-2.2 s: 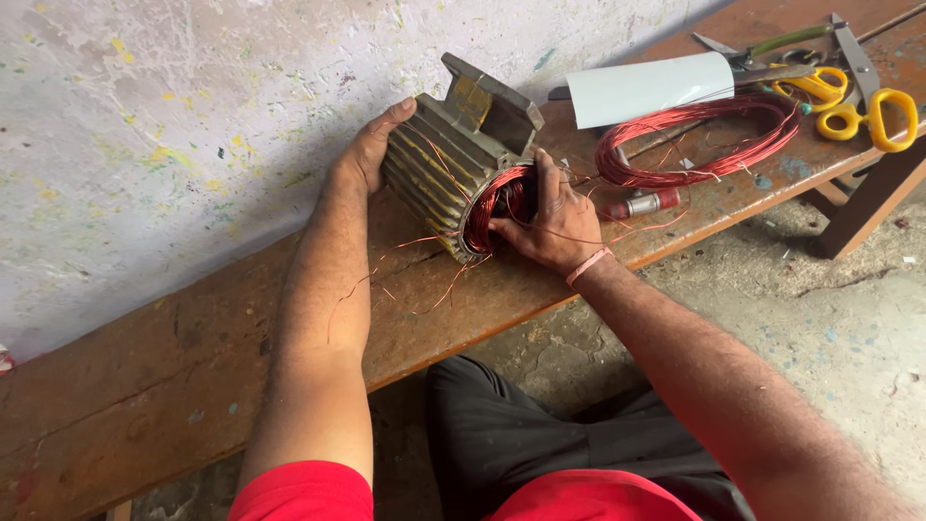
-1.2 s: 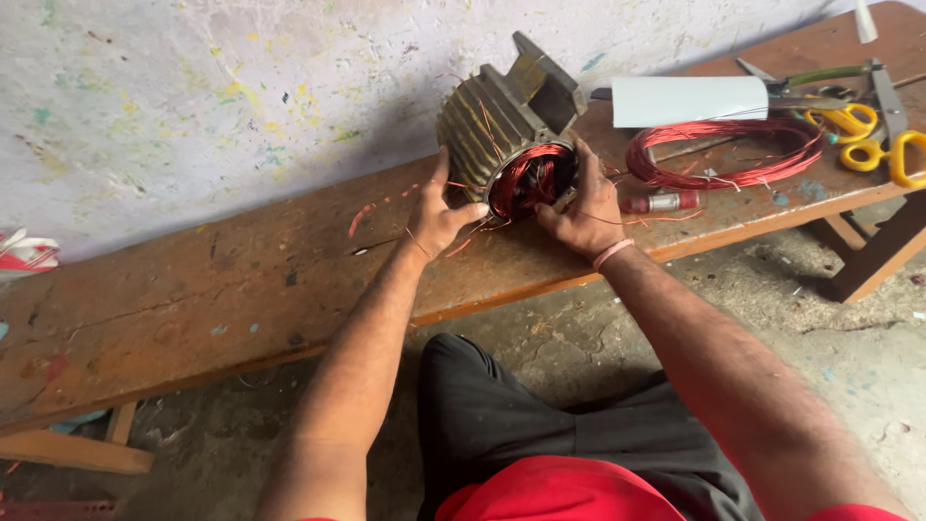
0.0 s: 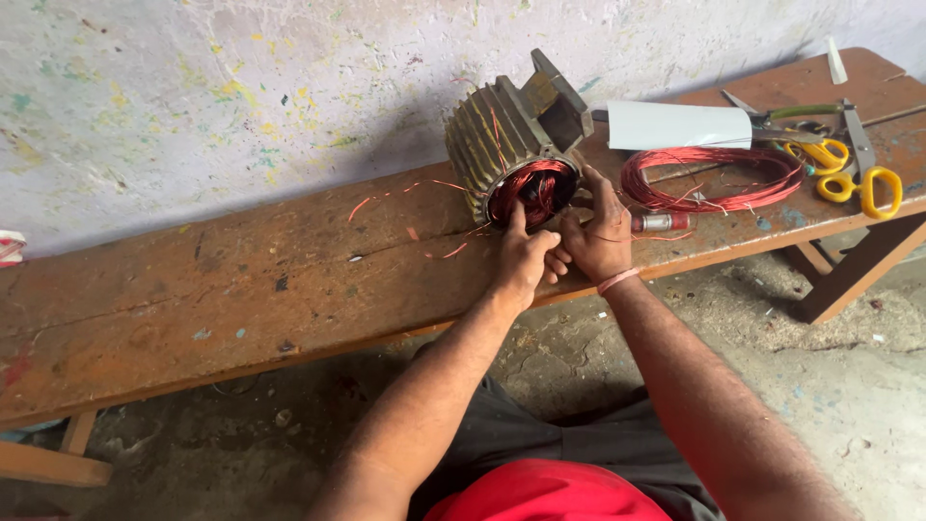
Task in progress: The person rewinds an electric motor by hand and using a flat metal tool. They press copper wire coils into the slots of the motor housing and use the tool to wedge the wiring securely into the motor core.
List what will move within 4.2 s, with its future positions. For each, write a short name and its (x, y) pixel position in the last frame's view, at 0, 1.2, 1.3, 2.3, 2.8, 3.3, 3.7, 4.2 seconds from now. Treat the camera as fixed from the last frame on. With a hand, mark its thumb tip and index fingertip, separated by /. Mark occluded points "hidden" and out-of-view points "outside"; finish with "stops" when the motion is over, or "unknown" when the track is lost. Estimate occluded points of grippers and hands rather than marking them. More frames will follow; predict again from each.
left hand: (554, 239)/(517, 203) (530, 242)/(522, 194) (531, 242)/(523, 193) (543, 235)/(537, 204) (529, 221)/(553, 229) (548, 233)/(549, 206) (558, 228)/(520, 205) (555, 235)/(527, 205)
right hand: (570, 212)/(585, 165) (555, 224)/(558, 190) (557, 224)/(560, 183) (563, 250)/(540, 201) (532, 226)/(525, 218) (533, 232)/(521, 205) (555, 234)/(556, 185) (557, 227)/(572, 172)

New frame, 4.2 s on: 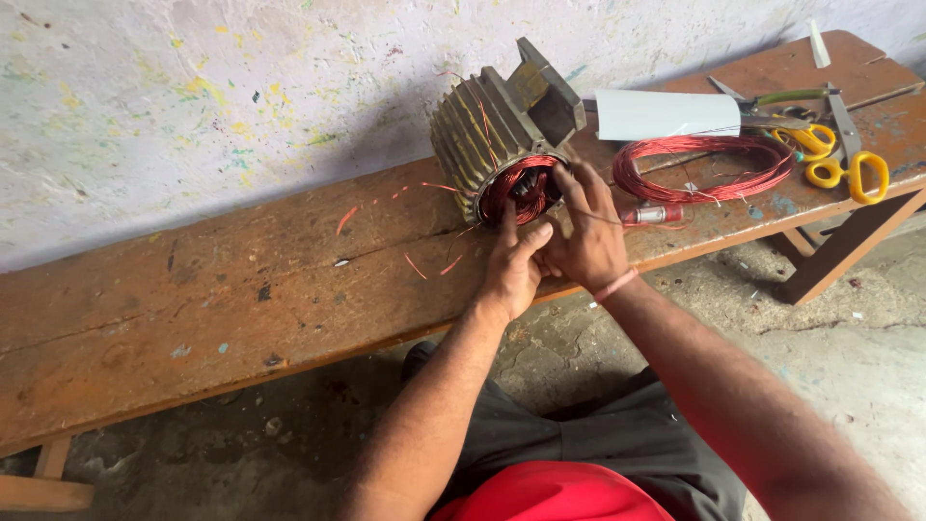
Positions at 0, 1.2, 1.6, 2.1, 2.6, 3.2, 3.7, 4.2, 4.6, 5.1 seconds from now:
left hand: (546, 230)/(514, 200) (557, 227)/(528, 197) (574, 221)/(523, 211) (531, 225)/(528, 206) (531, 247)/(515, 199) (539, 255)/(508, 201) stops
right hand: (546, 222)/(560, 165) (556, 226)/(558, 192) (556, 237)/(554, 207) (539, 248)/(525, 188) (531, 208)/(519, 200) (531, 205)/(521, 200) (526, 226)/(525, 192) (546, 253)/(541, 224) (547, 239)/(542, 221) (543, 237)/(535, 208)

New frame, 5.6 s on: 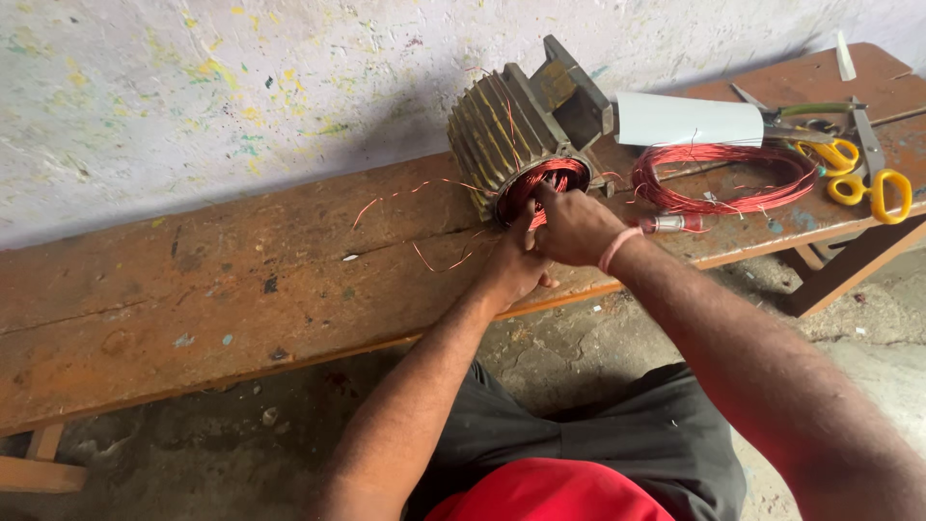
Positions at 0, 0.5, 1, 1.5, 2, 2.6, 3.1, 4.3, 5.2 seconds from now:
left hand: (554, 254)/(529, 201) (551, 252)/(527, 201) (552, 250)/(524, 202) (556, 246)/(525, 199) (554, 251)/(525, 191) (556, 254)/(534, 196) (535, 252)/(531, 222) (545, 174)/(527, 117) (538, 176)/(521, 120)
right hand: (547, 232)/(548, 196) (539, 232)/(521, 207) (545, 216)/(551, 221) (555, 211)/(558, 188) (531, 205)/(542, 124) (537, 193)/(538, 130) (556, 256)/(543, 221) (553, 220)/(540, 209) (539, 245)/(535, 209)

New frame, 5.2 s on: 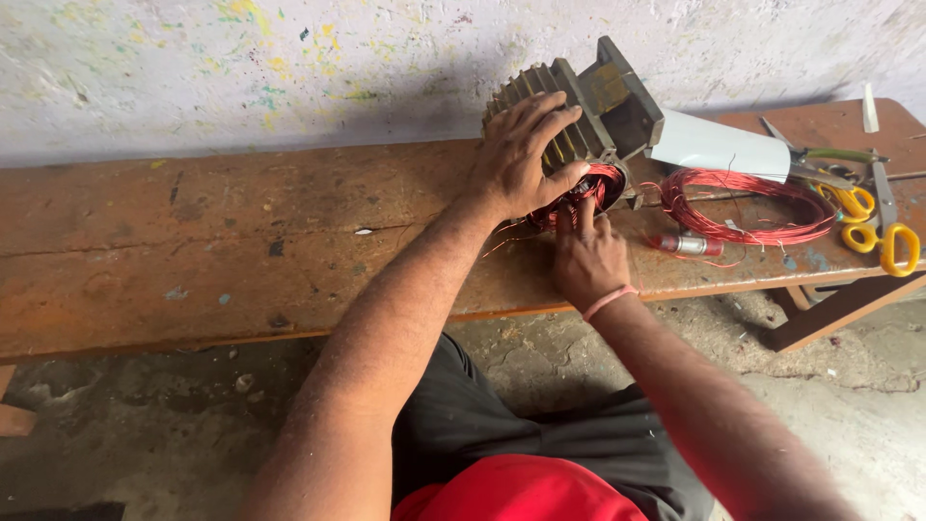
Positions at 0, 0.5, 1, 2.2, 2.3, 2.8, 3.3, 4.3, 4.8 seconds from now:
finned metal motor housing with copper windings: (570, 136) (573, 133) (572, 131) (577, 130) (578, 129) (581, 131) (578, 122) (581, 118) (570, 131)
left hand: (582, 169)/(574, 108) (586, 168)/(576, 108) (588, 169)/(578, 106) (587, 167)/(580, 108) (588, 168)/(581, 107) (584, 168)/(579, 108) (590, 228)/(594, 189) (595, 214)/(604, 162) (585, 250)/(555, 192)
right hand: (565, 239)/(566, 203) (558, 234)/(568, 207) (563, 235)/(568, 204) (552, 225)/(563, 220) (546, 221)/(561, 213) (567, 214)/(577, 202) (580, 219)/(584, 211) (583, 226)/(584, 190) (579, 235)/(583, 194)

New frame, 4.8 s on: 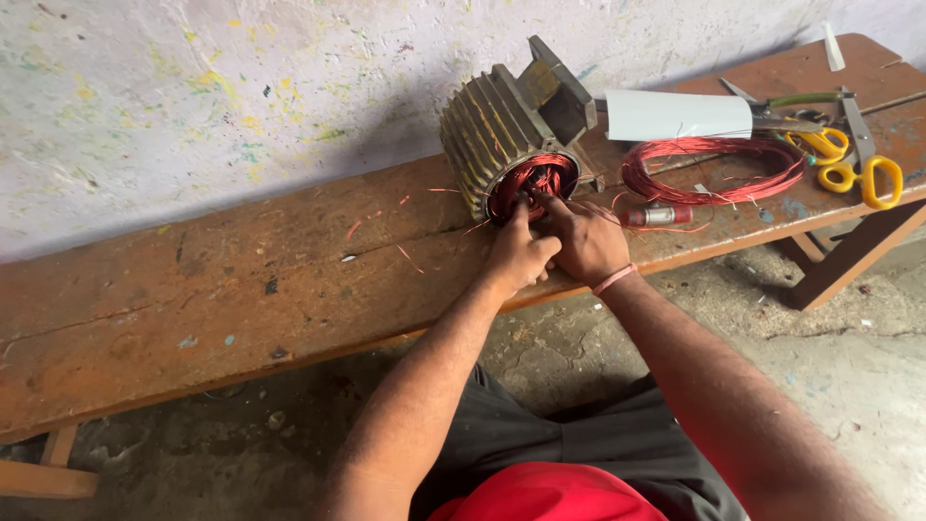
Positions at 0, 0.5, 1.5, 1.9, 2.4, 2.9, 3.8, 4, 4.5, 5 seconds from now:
left hand: (553, 246)/(520, 196) (550, 253)/(536, 195) (550, 252)/(534, 208) (536, 243)/(524, 203) (532, 218)/(534, 170) (539, 250)/(522, 186) (560, 208)/(527, 186) (563, 222)/(531, 209) (545, 240)/(517, 199) (541, 252)/(525, 205)
right hand: (542, 233)/(539, 193) (542, 238)/(551, 197) (653, 259)/(654, 242) (582, 343)/(578, 327) (576, 339)/(572, 322) (536, 187)/(553, 94) (540, 181)/(548, 141) (533, 182)/(548, 145) (524, 193)/(543, 128) (550, 229)/(537, 191)

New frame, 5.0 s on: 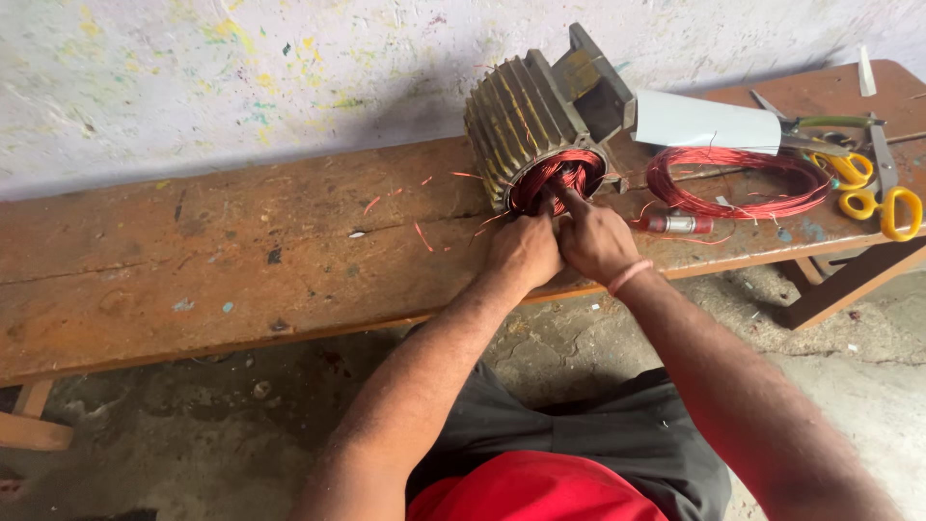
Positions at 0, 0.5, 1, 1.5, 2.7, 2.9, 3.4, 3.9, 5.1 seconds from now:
left hand: (553, 243)/(541, 193) (554, 175)/(563, 115) (572, 133)/(572, 96) (483, 24)/(470, 23) (477, 86)/(492, 98) (469, 82)/(491, 93) (464, 83)/(484, 94) (466, 85)/(490, 100) (483, 85)/(509, 99)
right hand: (567, 220)/(556, 180) (558, 209)/(555, 190) (550, 222)/(558, 197) (533, 225)/(558, 193) (576, 234)/(587, 221) (575, 226)/(583, 215) (569, 236)/(564, 197) (565, 226)/(563, 213) (569, 233)/(567, 220)

